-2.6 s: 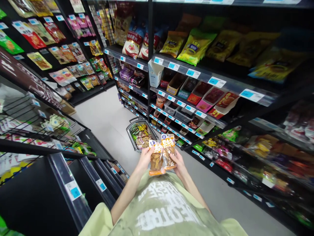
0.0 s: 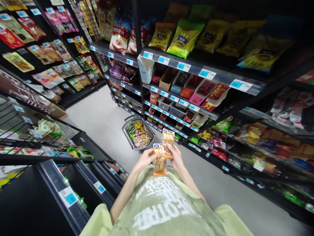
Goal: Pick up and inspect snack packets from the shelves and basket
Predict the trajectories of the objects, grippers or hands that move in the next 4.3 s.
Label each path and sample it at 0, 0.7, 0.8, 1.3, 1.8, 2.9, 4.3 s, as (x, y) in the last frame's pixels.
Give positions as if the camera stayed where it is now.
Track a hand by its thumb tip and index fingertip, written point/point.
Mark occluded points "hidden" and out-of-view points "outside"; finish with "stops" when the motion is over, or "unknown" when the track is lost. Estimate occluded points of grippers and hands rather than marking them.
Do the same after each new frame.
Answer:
orange snack packet: (159, 161) (161, 154) (160, 152) (150, 140) (150, 140) (159, 144) (154, 146)
orange snack packet: (168, 143) (172, 141) (173, 141) (175, 138) (173, 143) hidden hidden
left hand: (160, 154)/(161, 152) (165, 162)/(165, 157) (163, 158)/(162, 152) (156, 153)/(151, 142) (157, 151)/(151, 142) (161, 153)/(159, 143) (152, 150)/(154, 143)
right hand: (167, 146)/(167, 144) (171, 144)/(172, 143) (173, 143)/(173, 143) (176, 145)/(176, 141) (174, 152)/(171, 143) (161, 154)/(165, 147) (161, 152)/(161, 153)

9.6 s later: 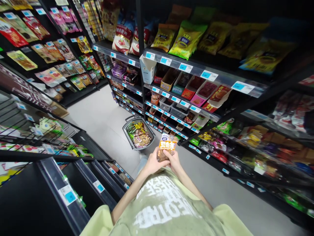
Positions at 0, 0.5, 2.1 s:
orange snack packet: (166, 149) (167, 151) (163, 138)
orange snack packet: (173, 140) (175, 141) (167, 128)
left hand: (168, 162)/(164, 148) (168, 163)/(163, 149) (160, 147)/(157, 144)
right hand: (164, 150)/(162, 149) (170, 145)/(167, 144) (159, 138)/(159, 138)

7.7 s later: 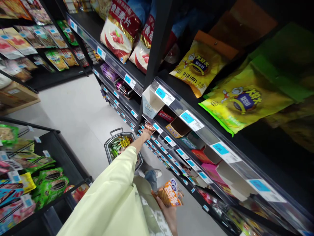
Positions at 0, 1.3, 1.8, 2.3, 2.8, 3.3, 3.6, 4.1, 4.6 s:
orange snack packet: (169, 195) (163, 191) (157, 156) (152, 131) (152, 128) (149, 128) stops
left hand: (152, 137)/(151, 134) (145, 139)/(148, 133) (147, 138)/(149, 132) (149, 140)/(151, 135) (149, 138)/(151, 136) (145, 137)/(143, 126) (149, 135)/(146, 125) stops
right hand: (159, 198)/(161, 193) (154, 198)/(155, 190) unknown

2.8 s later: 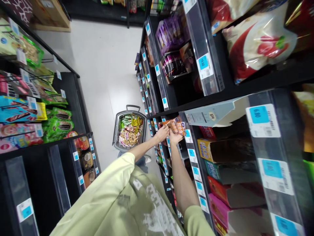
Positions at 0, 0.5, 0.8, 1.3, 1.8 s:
left hand: (167, 134)/(171, 133) (166, 133)/(170, 121) (171, 133)/(174, 121) (170, 132)/(176, 121) (169, 132)/(172, 120)

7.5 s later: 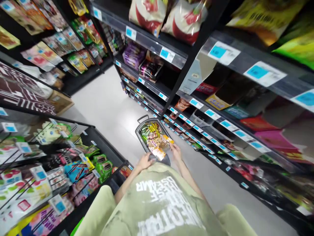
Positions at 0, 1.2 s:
orange and white snack packet: (158, 153) (146, 161)
left hand: (154, 160)/(154, 154) (142, 156)/(144, 152)

